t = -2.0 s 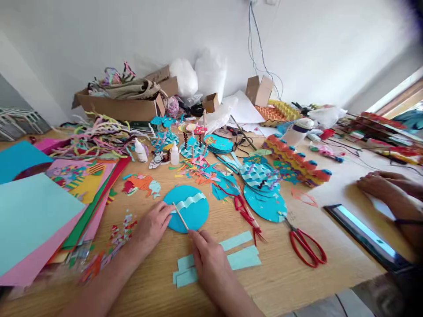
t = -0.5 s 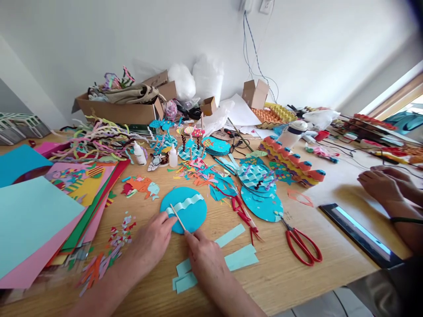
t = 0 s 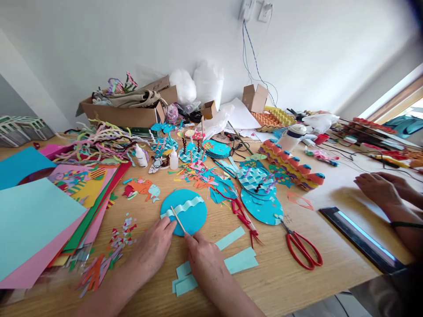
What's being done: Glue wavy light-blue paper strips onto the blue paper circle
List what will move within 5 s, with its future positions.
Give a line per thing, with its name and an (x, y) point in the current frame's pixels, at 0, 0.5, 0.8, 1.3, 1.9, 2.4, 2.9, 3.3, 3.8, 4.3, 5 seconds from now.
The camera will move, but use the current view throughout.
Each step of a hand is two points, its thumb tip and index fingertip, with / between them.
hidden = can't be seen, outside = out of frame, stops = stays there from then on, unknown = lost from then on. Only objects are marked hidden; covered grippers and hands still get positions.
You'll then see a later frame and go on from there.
thin wooden stick: (179, 221) (180, 221) (181, 216) (179, 221) (179, 222) (179, 222) (179, 222) (179, 221) (202, 231) (210, 245) (224, 233)
left hand: (166, 232)/(177, 228) (166, 234)/(177, 230) (166, 235)/(178, 226) (164, 237)/(175, 235) (164, 238)/(176, 233) (163, 238)/(176, 231) (164, 238)/(175, 232) (163, 237)/(176, 230) (163, 239)/(176, 229) (161, 262)/(176, 253) (168, 251)/(174, 258)
right hand: (196, 249)/(184, 238) (195, 244)/(184, 238) (196, 242)/(185, 230) (193, 251)/(181, 233) (191, 249)/(181, 234) (191, 250)/(180, 233) (191, 250)/(180, 233) (190, 246)/(179, 231) (219, 261)/(206, 245) (228, 276)/(214, 260) (241, 264)/(230, 249)

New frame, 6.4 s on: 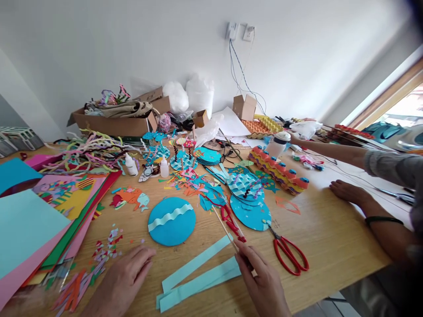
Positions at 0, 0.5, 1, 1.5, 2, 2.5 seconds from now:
thin wooden stick: (225, 230) (236, 229) stops
left hand: (153, 256)/(158, 257) (150, 264)/(160, 263) (151, 266)/(161, 265) (161, 273)/(174, 270) stops
right hand: (239, 256)/(232, 242) (251, 251)/(243, 242) (253, 244)/(247, 242) (258, 247)/(252, 245) (256, 244)/(249, 243) (256, 243)/(249, 241)

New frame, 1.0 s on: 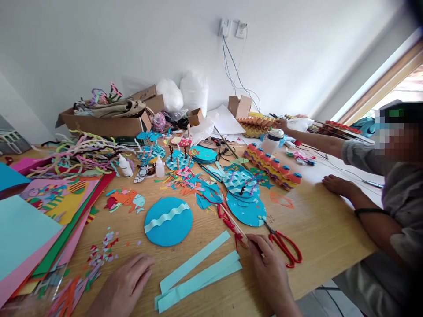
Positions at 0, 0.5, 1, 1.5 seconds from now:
left hand: (147, 268)/(158, 267) (159, 274)/(171, 271) stops

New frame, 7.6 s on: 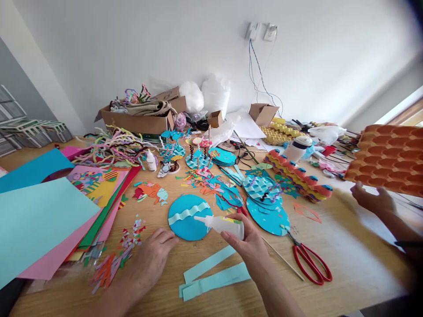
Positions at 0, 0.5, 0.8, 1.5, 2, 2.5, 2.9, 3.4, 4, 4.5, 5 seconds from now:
translucent white glue bottle: (225, 226) (201, 222) (193, 222) (186, 222) (187, 222) (196, 221) (213, 218) (221, 219) (219, 218) (215, 218) (214, 218)
left hand: (160, 247)/(182, 243) (157, 242)/(177, 237) (160, 239)/(178, 235) (160, 239)/(177, 233) (159, 241)/(179, 234) (161, 241)/(180, 234) (161, 241)/(179, 234) (161, 242)/(181, 235) (161, 242)/(180, 237) stops
right hand: (221, 230)/(225, 223) (194, 229)/(198, 216) (187, 229)/(190, 216) (181, 229)/(185, 225) (181, 227)/(186, 223) (191, 226)/(196, 218) (209, 221)/(214, 213) (218, 221)/(222, 215) (214, 221)/(218, 211) (209, 223)/(213, 213) (210, 221)/(214, 212)

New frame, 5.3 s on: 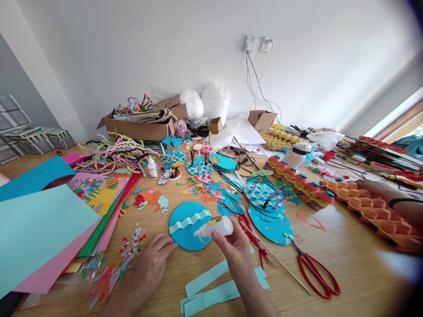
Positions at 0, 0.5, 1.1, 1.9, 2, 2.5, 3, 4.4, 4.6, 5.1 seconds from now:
translucent white glue bottle: (217, 227) (233, 224) (241, 222) (217, 227) (210, 227) (193, 228) (198, 228) (217, 223) (218, 223) (224, 225)
left hand: (162, 253)/(181, 248) (155, 250)/(175, 246) (156, 248)/(174, 246) (167, 248)/(182, 245) (165, 248)/(182, 246) (162, 248)/(179, 243) (168, 248)/(182, 245) (173, 250)/(184, 248) (164, 253)/(184, 247) (160, 238)/(181, 235)
right hand: (212, 231)/(216, 221) (233, 226)/(235, 219) (243, 222)/(245, 219) (212, 230)/(216, 221) (205, 231)/(209, 224) (185, 235)/(191, 229) (191, 233)/(196, 227) (210, 227)/(214, 221) (212, 227)/(216, 221) (219, 228)/(222, 219)

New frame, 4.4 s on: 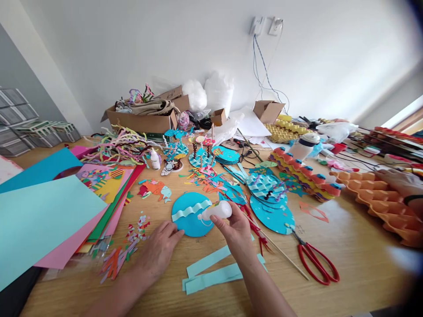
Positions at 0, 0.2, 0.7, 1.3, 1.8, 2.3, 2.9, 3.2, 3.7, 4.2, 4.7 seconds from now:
left hand: (176, 235)/(186, 235) (167, 238)/(186, 233) (163, 224)/(183, 222) (162, 218)/(180, 215) (166, 204)/(178, 203) (170, 214)/(180, 215) (156, 235)/(174, 232) (155, 241)/(177, 233) (165, 235)/(184, 236) stops
right hand: (211, 214)/(215, 209) (213, 215)/(217, 209) (220, 215)/(223, 208) (218, 217)/(222, 208) (218, 217)/(222, 207) (219, 219)/(222, 209) (216, 220)/(219, 210) (214, 221)/(218, 211) (213, 222)/(215, 212) stops

